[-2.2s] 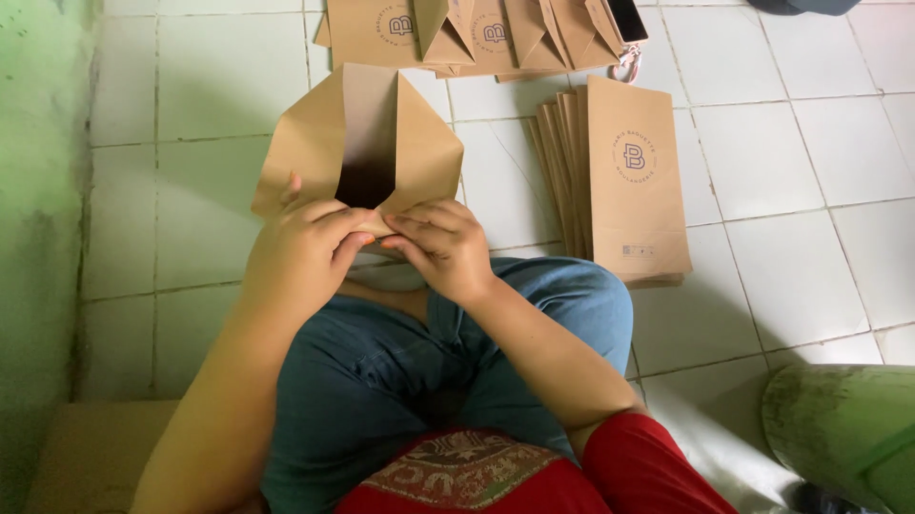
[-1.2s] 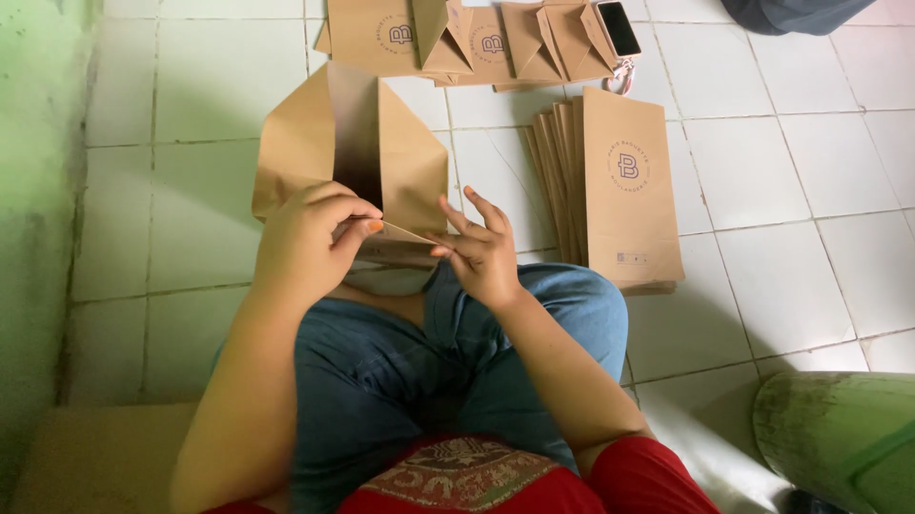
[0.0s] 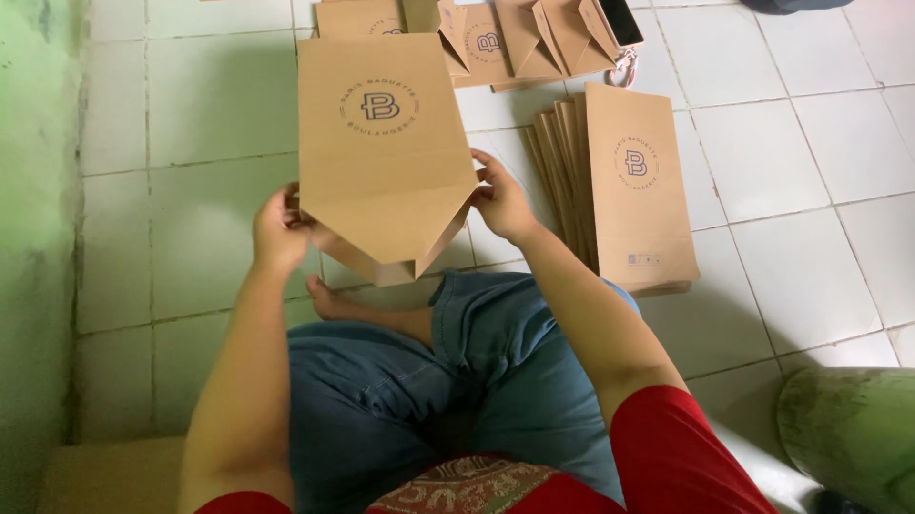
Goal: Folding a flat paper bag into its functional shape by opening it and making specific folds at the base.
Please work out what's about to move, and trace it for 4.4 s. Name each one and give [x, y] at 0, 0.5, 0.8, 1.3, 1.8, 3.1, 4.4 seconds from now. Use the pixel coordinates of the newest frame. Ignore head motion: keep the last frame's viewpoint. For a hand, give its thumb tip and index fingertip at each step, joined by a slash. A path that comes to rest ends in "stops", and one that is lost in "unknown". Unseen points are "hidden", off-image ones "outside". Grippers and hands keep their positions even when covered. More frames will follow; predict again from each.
brown paper bag with blue logo: [383, 154] [376, 181] [372, 186] [377, 185] [377, 187] [371, 175] [377, 169]
left hand: [308, 224]/[303, 185] [329, 258]/[322, 222] [451, 278]/[454, 291] [433, 267]/[433, 273] [432, 270]/[431, 275] [420, 257]/[422, 213] [483, 284]/[482, 279]
right hand: [471, 195]/[471, 149] [454, 231]/[453, 189] [453, 233]/[448, 225] [455, 228]/[464, 228] [470, 220]/[462, 226] [444, 224]/[435, 219] [452, 225]/[451, 220]

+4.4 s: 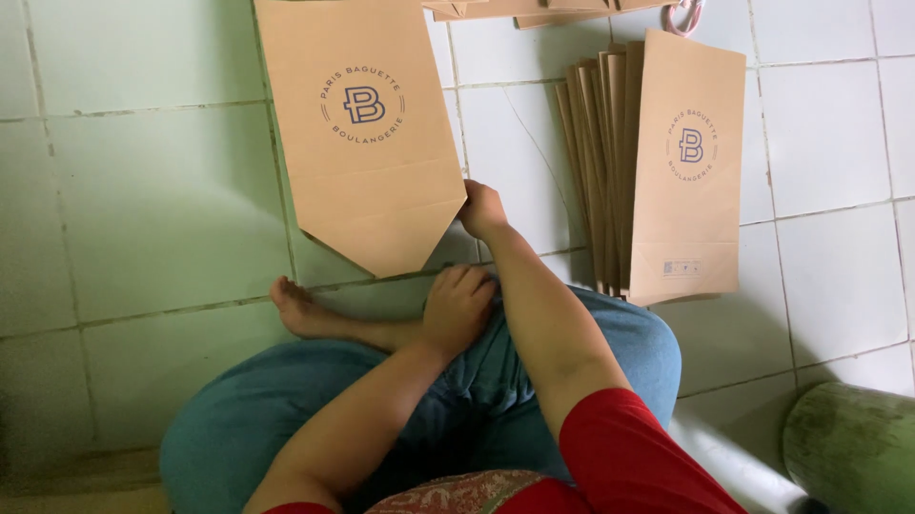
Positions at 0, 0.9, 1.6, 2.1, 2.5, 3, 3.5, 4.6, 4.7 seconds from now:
brown paper bag with blue logo: [363, 128] [345, 129] [320, 137] [352, 120] [360, 122] [356, 122] [361, 119] stops
left hand: [491, 292]/[491, 285] [447, 277]/[419, 242] [437, 275]/[418, 243] [434, 264]/[422, 221] [423, 274]/[412, 241] [435, 277]/[416, 238] stops
right hand: [455, 205]/[453, 197] [441, 213]/[440, 208] [432, 206]/[431, 197] [448, 205]/[449, 197] [449, 201]/[449, 190] [429, 226]/[441, 183] [447, 195]/[446, 180] [442, 201]/[445, 176] [447, 181]/[448, 170]

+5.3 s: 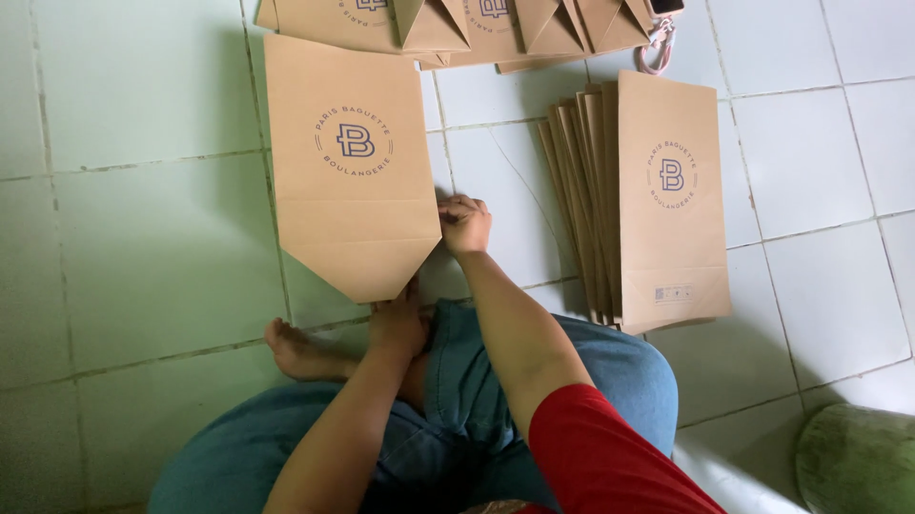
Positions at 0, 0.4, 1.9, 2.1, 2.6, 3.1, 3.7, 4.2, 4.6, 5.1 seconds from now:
brown paper bag with blue logo: [353, 161] [358, 163] [357, 169] [356, 172] [353, 172] [352, 169] [347, 170] [342, 173] [338, 175] [345, 174]
left hand: [423, 316]/[411, 276] [421, 319]/[411, 284] [415, 259]/[421, 219] [419, 263]/[420, 220] [434, 255]/[413, 217] [443, 263]/[410, 221] [446, 285]/[413, 233] [444, 292]/[419, 242] [446, 300]/[419, 253] [413, 356]/[406, 352]
right hand: [432, 214]/[433, 209] [436, 217]/[432, 213] [433, 219]/[431, 209] [433, 225]/[430, 208] [435, 218]/[436, 212] [421, 236]/[428, 190] [416, 235]/[413, 205] [423, 226]/[411, 203] [416, 234]/[411, 212] [423, 227]/[416, 202]

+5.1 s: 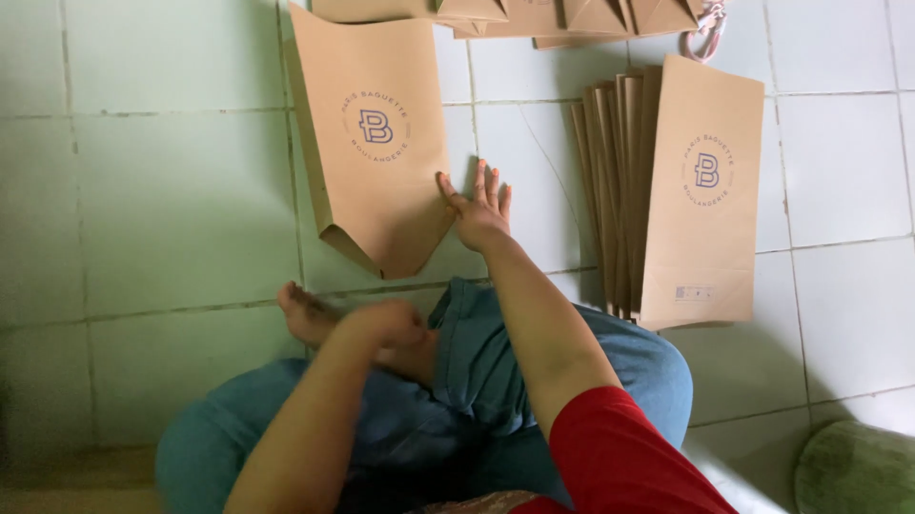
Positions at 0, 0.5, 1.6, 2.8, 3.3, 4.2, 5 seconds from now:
brown paper bag with blue logo: [372, 143] [391, 145] [400, 142] [398, 143] [394, 139] [404, 153] [401, 153]
left hand: [425, 334]/[418, 330] [351, 223]/[343, 211] [342, 209]/[319, 185] [348, 219]/[329, 192] [349, 209]/[348, 199] [357, 210]/[365, 208] [358, 208]/[358, 208]
right hand: [446, 205]/[441, 178] [465, 206]/[459, 178] [468, 204]/[465, 175] [469, 205]/[465, 175] [368, 240]/[354, 190] [373, 255]/[355, 217] [373, 252]/[354, 218]

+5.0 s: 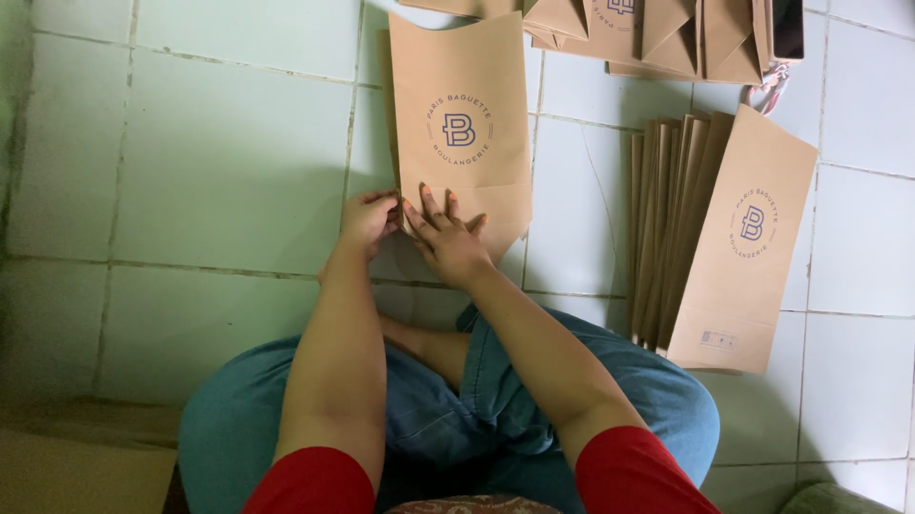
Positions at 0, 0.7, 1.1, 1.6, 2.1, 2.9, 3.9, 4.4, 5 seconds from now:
left hand: [404, 196]/[402, 196] [401, 209]/[397, 198] [386, 204]/[350, 180] [386, 199]/[339, 177] [412, 208]/[405, 185] [430, 245]/[424, 179] [407, 255]/[413, 187] [407, 177]/[384, 183] [442, 184]/[412, 147]
right hand: [416, 243]/[403, 206] [404, 273]/[398, 229] [392, 268]/[395, 229] [421, 290]/[421, 254] [448, 304]/[449, 280] [451, 242]/[464, 186] [488, 256]/[488, 195] [510, 198]/[520, 186] [479, 188]/[500, 162]

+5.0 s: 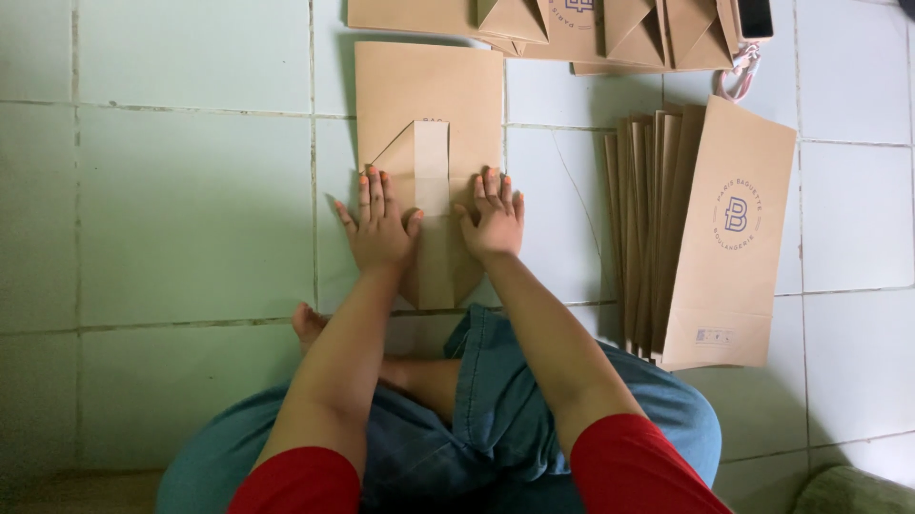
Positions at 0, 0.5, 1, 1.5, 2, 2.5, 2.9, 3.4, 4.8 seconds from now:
left hand: [420, 211]/[384, 177] [410, 212]/[383, 179] [418, 212]/[379, 178] [420, 215]/[374, 176] [418, 213]/[370, 172] [415, 207]/[372, 174] [413, 209]/[374, 175] [413, 210]/[375, 174] [397, 284]/[368, 206]
right hand: [459, 209]/[477, 180] [422, 218]/[483, 181] [446, 210]/[483, 179] [456, 216]/[479, 180] [441, 192]/[460, 164] [423, 147]/[447, 122] [381, 160]/[446, 111] [414, 112]/[476, 98] [449, 287]/[460, 218]

